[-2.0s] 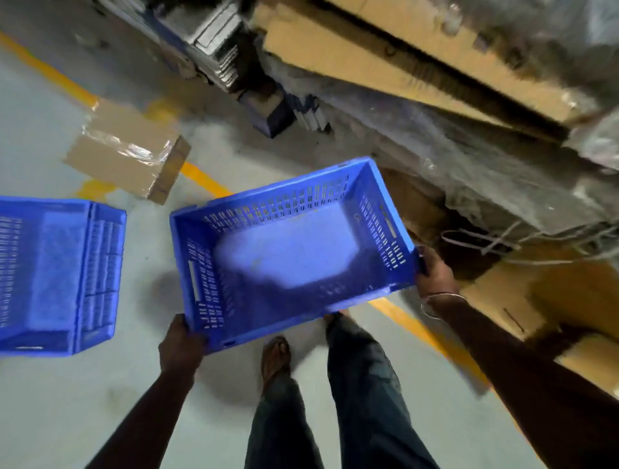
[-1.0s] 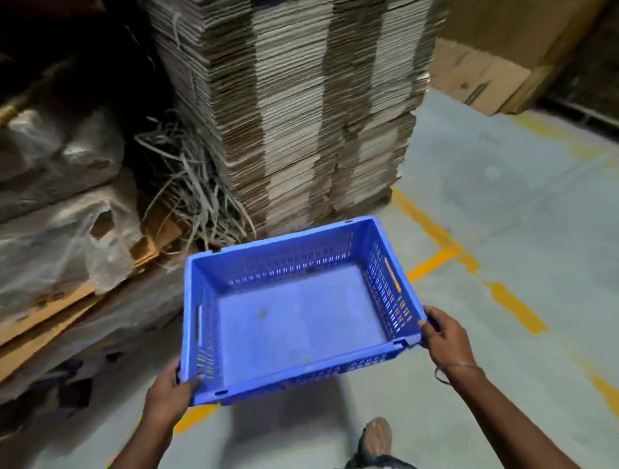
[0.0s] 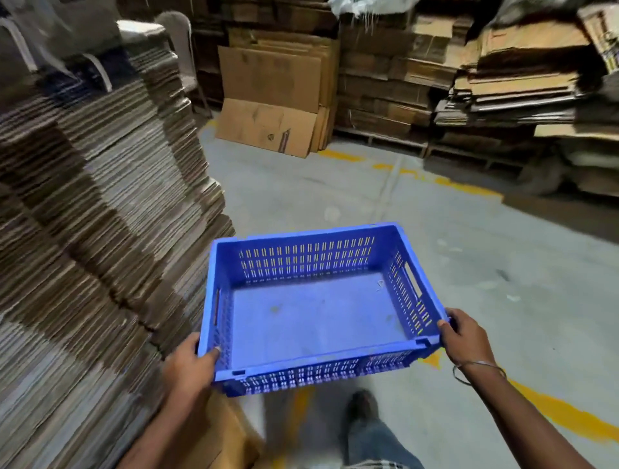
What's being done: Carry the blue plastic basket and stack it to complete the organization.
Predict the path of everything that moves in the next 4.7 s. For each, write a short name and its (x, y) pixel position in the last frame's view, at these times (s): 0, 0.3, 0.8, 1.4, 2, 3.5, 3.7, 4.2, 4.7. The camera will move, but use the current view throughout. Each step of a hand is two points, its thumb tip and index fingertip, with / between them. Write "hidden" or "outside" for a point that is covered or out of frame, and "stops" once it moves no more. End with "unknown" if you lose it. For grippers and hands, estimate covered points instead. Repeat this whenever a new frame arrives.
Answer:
blue plastic basket with solid bottom: (319, 308) (340, 222) (317, 139) (285, 89) (232, 68) (84, 74) (75, 83) (64, 96) (66, 101)
left hand: (218, 352)/(210, 345) (260, 259)/(256, 254) (264, 175)/(258, 173) (247, 117)/(244, 117) (215, 98)/(212, 101) (109, 99)/(109, 101) (102, 105)/(103, 107) (102, 110)/(104, 112) (112, 112)/(115, 112)
right hand: (442, 326)/(439, 317) (435, 248)/(436, 242) (388, 148)/(388, 144) (338, 97)/(338, 95) (270, 67)/(268, 68) (94, 65)/(90, 69) (83, 75)/(78, 78) (59, 89)/(54, 92) (68, 92)/(62, 93)

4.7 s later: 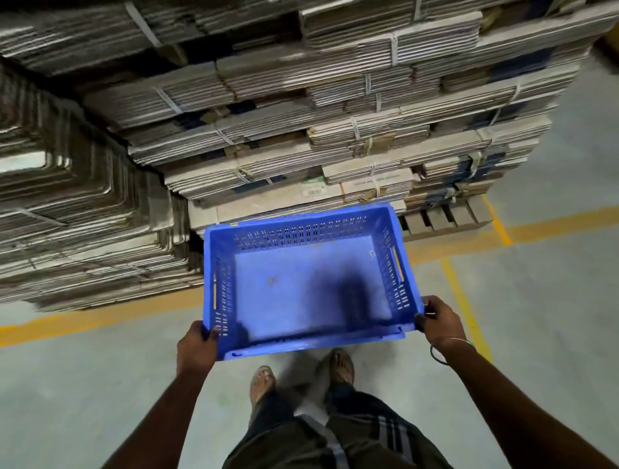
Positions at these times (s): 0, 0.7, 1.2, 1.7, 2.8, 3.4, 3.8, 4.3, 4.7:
blue plastic basket with solid bottom: (306, 280) (310, 284) (313, 283) (311, 283) (309, 285) (315, 269) stops
left hand: (214, 334)/(207, 341) (226, 342)/(211, 316) (222, 355)/(209, 321) (222, 354)/(207, 321) (247, 329)/(232, 297) (272, 317)/(275, 285) (331, 338)/(339, 306) (470, 408)/(480, 380) (588, 409)/(563, 360)
right hand: (420, 324)/(416, 309) (423, 332)/(422, 319) (426, 329)/(423, 314) (426, 327)/(423, 311) (424, 314)/(429, 292) (421, 355)/(434, 329) (485, 428)/(506, 405) outside outside

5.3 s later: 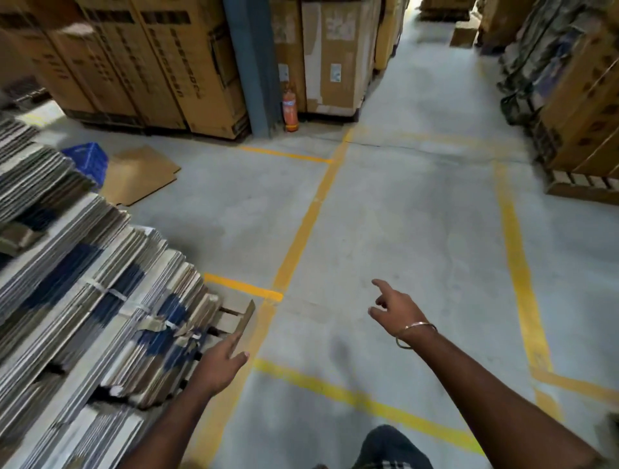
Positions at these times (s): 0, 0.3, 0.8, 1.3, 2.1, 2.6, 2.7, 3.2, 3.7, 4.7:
blue plastic basket with lattice bottom: (85, 162) (85, 162) (85, 162) (85, 162) (85, 162) (85, 162) (85, 162) (85, 162) (77, 162) (96, 184)
left hand: (247, 355)/(241, 334) (251, 282)/(244, 270) (233, 218)/(221, 216) (188, 165)/(178, 169) (128, 134)/(119, 140) (82, 117)/(74, 123) (78, 116)/(71, 122) (70, 123)/(66, 130) (80, 163)/(81, 172) (74, 188)/(71, 194)
right hand: (370, 311)/(373, 284) (351, 250)/(352, 235) (289, 182)/(286, 175) (231, 141)/(229, 137) (163, 106)/(160, 105) (118, 94)/(117, 95) (112, 95)/(112, 96) (91, 109)/(90, 112) (98, 150)/(96, 152) (110, 157)/(103, 152)

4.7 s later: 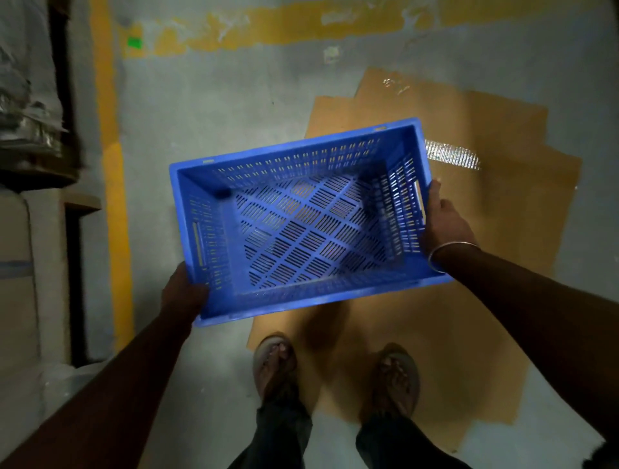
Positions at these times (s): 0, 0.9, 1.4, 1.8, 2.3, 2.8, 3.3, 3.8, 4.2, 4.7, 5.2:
blue plastic basket with lattice bottom: (308, 224) (507, 286) hidden hidden hidden hidden hidden hidden hidden hidden hidden

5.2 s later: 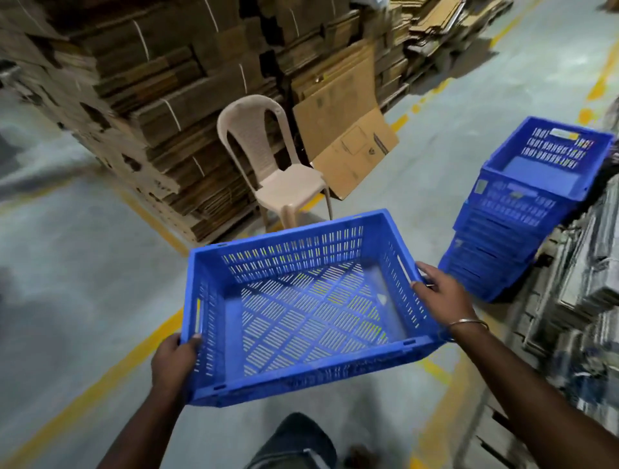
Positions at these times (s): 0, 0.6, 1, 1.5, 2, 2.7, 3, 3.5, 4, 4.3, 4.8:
blue plastic basket with lattice bottom: (308, 308) (331, 153) (373, 98) (417, 52) (466, 24) (544, 22) (557, 31) (552, 47) (560, 65) (549, 80) (550, 84)
left hand: (200, 337)/(197, 349) (266, 175)/(264, 179) (313, 119)/(310, 121) (366, 69)/(362, 74) (430, 45)/(424, 50) (554, 29)/(543, 35) (576, 29)/(567, 38) (579, 40)/(572, 48) (585, 57)/(574, 66) (571, 76)/(566, 80) (550, 86)/(557, 88)
right hand: (412, 284)/(415, 265) (407, 175)/(414, 165) (432, 121)/(440, 113) (467, 79)/(474, 74) (497, 47)/(504, 30) (552, 59)/(566, 38) (546, 62)/(566, 59) (525, 78)/(543, 78) (540, 95)/(556, 103) (526, 111)/(543, 118) (502, 124)/(511, 127)

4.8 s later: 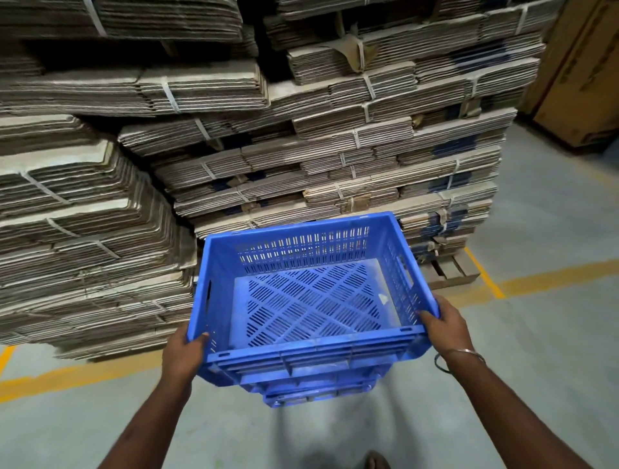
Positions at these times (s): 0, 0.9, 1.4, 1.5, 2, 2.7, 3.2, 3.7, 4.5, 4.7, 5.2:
blue plastic basket with lattice bottom: (309, 295) (307, 272) (304, 285) (303, 286) (301, 288) (283, 293) (291, 305) (291, 305) hidden hidden hidden
left hand: (207, 336)/(204, 327) (207, 301)/(206, 298) (204, 320)/(205, 313) (201, 324)/(203, 316) (202, 321)/(202, 317) (187, 356)/(188, 341) (103, 447)/(104, 434) outside outside outside outside
right hand: (421, 315)/(420, 300) (412, 287)/(408, 276) (412, 303)/(410, 286) (409, 303)/(409, 287) (410, 300)/(407, 282) (304, 347)/(305, 316) (204, 371)/(190, 348) (17, 461)/outside outside outside outside

